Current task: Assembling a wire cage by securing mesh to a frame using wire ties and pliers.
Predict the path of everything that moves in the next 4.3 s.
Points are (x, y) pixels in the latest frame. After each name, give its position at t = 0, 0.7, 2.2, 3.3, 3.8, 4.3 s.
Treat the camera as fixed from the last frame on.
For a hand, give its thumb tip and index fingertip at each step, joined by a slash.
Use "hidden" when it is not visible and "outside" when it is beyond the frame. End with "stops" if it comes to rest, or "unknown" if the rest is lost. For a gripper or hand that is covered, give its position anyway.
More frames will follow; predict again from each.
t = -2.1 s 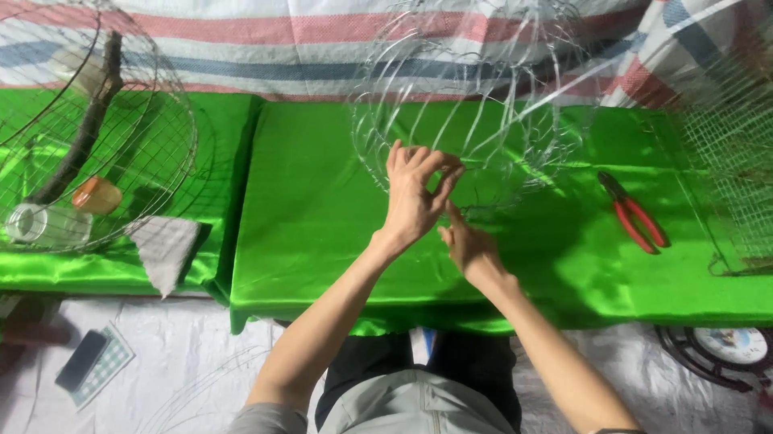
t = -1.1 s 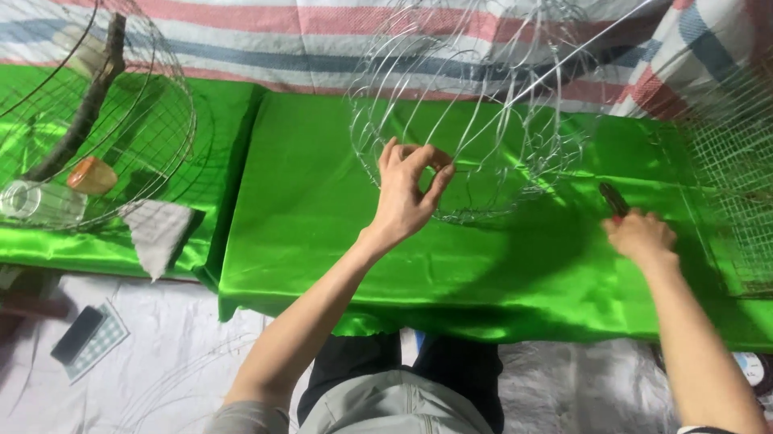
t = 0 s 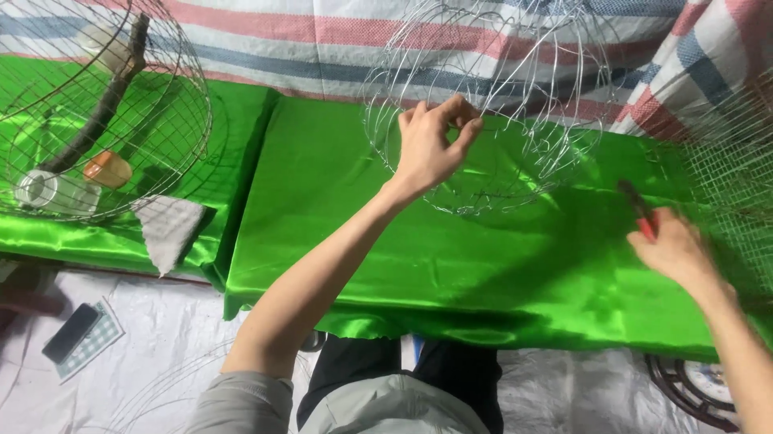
red-handled pliers: (644, 221) (492, 235) (489, 235) (466, 244) (463, 242) (469, 238)
long silver wire strand: (531, 51) (530, 49) (542, 73) (562, 139) (561, 147) (580, 157)
left hand: (481, 120)/(477, 126) (499, 107)/(492, 110) (491, 132)/(487, 135) (444, 244)/(448, 229) (439, 211)/(454, 215) (439, 215)/(454, 221)
right hand: (635, 234)/(646, 238) (492, 242)/(497, 238) (476, 241)/(495, 241) (466, 260)/(480, 257) (469, 266)/(483, 254) (479, 262)/(487, 248)

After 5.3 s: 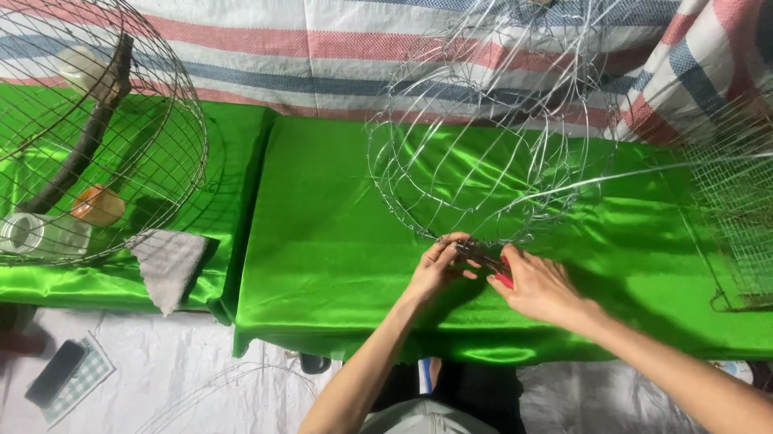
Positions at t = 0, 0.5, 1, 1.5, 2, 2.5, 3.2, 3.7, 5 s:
red-handled pliers: (495, 268) (495, 264) (495, 267) (596, 283) (643, 245) (654, 255) stops
long silver wire strand: (616, 176) (607, 172) (617, 179) (650, 252) (614, 244) (618, 207) (608, 208) (610, 205) (563, 129)
right hand: (497, 284)/(503, 266) (497, 282)/(503, 268) (496, 287)/(502, 268) (587, 300)/(593, 285) (628, 246)/(653, 239) (502, 249)/(501, 214) (530, 202)/(510, 195) (539, 219)/(493, 222) (479, 171)/(453, 193)

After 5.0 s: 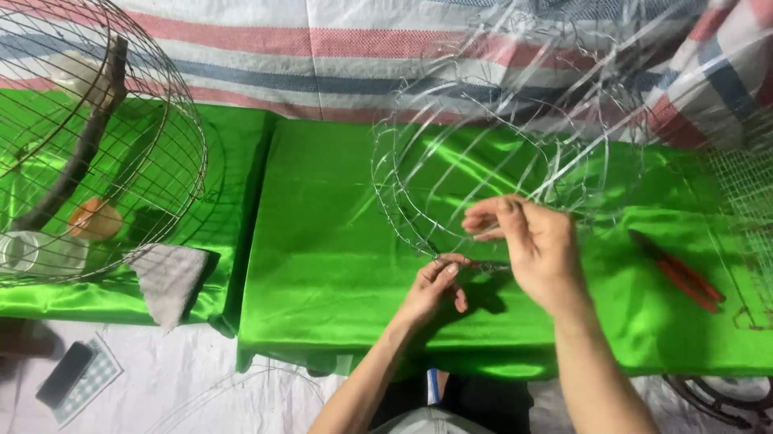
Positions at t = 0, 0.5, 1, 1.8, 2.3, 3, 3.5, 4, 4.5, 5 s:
long silver wire strand: (592, 147) (605, 117) (582, 108) (589, 138) (590, 141) (589, 138) (588, 136) (583, 136) (595, 151) (567, 142)
silver wire cage frame: (507, 142) (527, 159) (530, 163) (530, 173) stops
left hand: (457, 268)/(466, 261) (465, 265)/(467, 260) (465, 266)/(468, 261) (456, 288)/(458, 260) (456, 227)/(466, 218) (486, 238)/(488, 229) (464, 234)/(477, 229) (480, 235)/(478, 231) stops
right hand: (501, 201)/(470, 222) (533, 189)/(511, 205) (530, 180)/(509, 202) (533, 177)/(508, 204) (531, 180)/(510, 202) (533, 182)/(507, 201) (537, 181)/(509, 203) (533, 176)/(511, 203) (521, 220)/(509, 215) (498, 224)/(486, 223)

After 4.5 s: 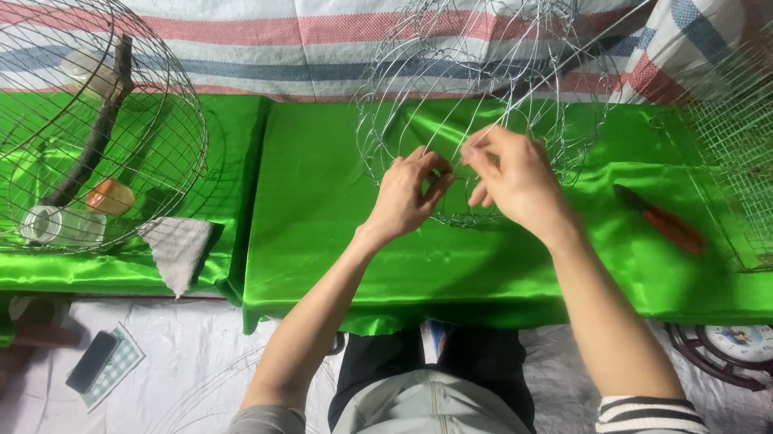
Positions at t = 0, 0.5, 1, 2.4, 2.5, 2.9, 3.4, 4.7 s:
long silver wire strand: (537, 84) (514, 80) (511, 80) (505, 71) (506, 71) (507, 66) stops
left hand: (449, 179)/(448, 177) (450, 179)/(445, 176) (452, 177)/(451, 166) (423, 200)/(442, 212) (424, 201)/(442, 212) (423, 201)/(441, 210) (423, 200)/(442, 207) (449, 215)/(443, 205)
right hand: (473, 150)/(466, 151) (457, 160)/(449, 163) (458, 152)/(452, 158) (473, 124)/(465, 142) (475, 123)/(465, 142) (480, 118)/(471, 136) (484, 114)/(472, 132) (478, 121)/(470, 140)

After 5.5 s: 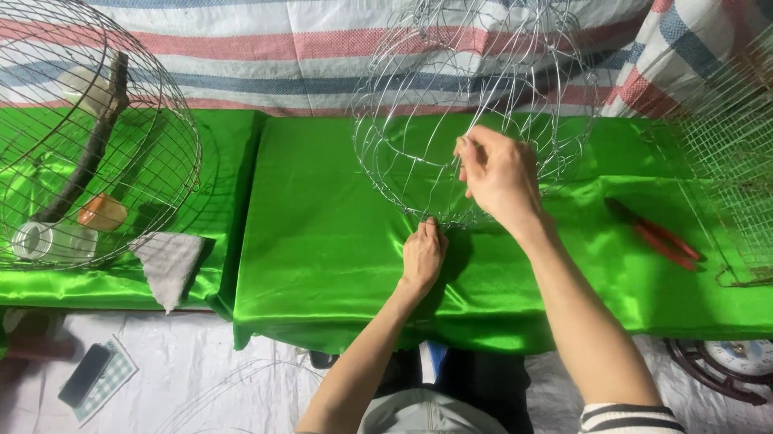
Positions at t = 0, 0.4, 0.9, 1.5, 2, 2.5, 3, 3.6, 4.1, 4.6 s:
long silver wire strand: (500, 84) (498, 85) (503, 89) (505, 108) (508, 106) (515, 80) (523, 57) (514, 62) (516, 59) (508, 76)
left hand: (440, 234)/(435, 221) (441, 238)/(433, 225) (445, 235)/(440, 227) (445, 235)/(441, 235) (458, 163)/(457, 157) (479, 111)/(459, 96) (453, 97)/(441, 81) (487, 110)/(474, 87) (479, 101)/(467, 108) (467, 157)/(459, 156)
right hand: (466, 139)/(458, 156) (468, 137)/(460, 156) (472, 143)/(463, 160) (470, 173)/(458, 170) (473, 177)/(462, 169) (475, 182)/(466, 179) (464, 174)/(457, 174) (459, 179)/(454, 164) (461, 180)/(459, 157) (465, 175)/(460, 181)

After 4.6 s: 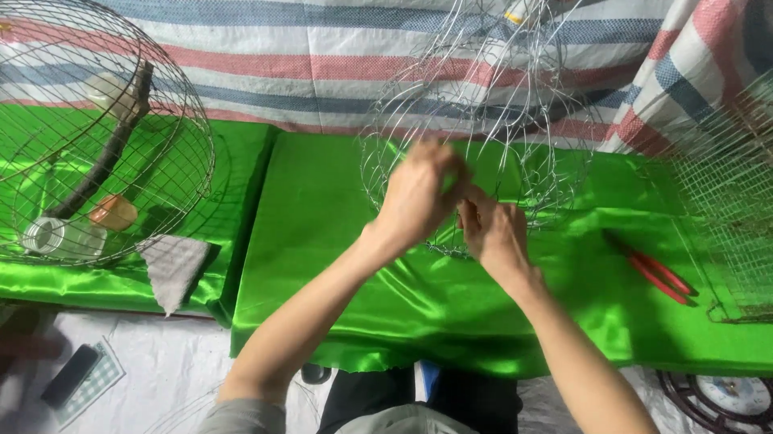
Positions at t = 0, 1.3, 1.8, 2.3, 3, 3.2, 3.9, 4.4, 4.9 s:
long silver wire strand: (507, 108) (508, 122) (509, 116) (511, 115) (501, 115) (502, 114) (505, 138) (503, 146) (505, 121)
left hand: (466, 180)/(459, 179) (456, 216)/(458, 210) (456, 212)/(459, 205) (439, 210)/(448, 194) (460, 212)/(460, 213) (459, 212)/(458, 213) (456, 209)/(457, 216) (453, 208)/(459, 214) (449, 209)/(447, 221)
right hand: (464, 197)/(458, 202) (470, 184)/(459, 193) (470, 182)/(461, 192) (471, 180)/(462, 189) (469, 184)/(459, 188) (469, 185)/(461, 188) (621, 101)/(655, 29) (644, 91)/(659, 89) (565, 219)/(549, 206)

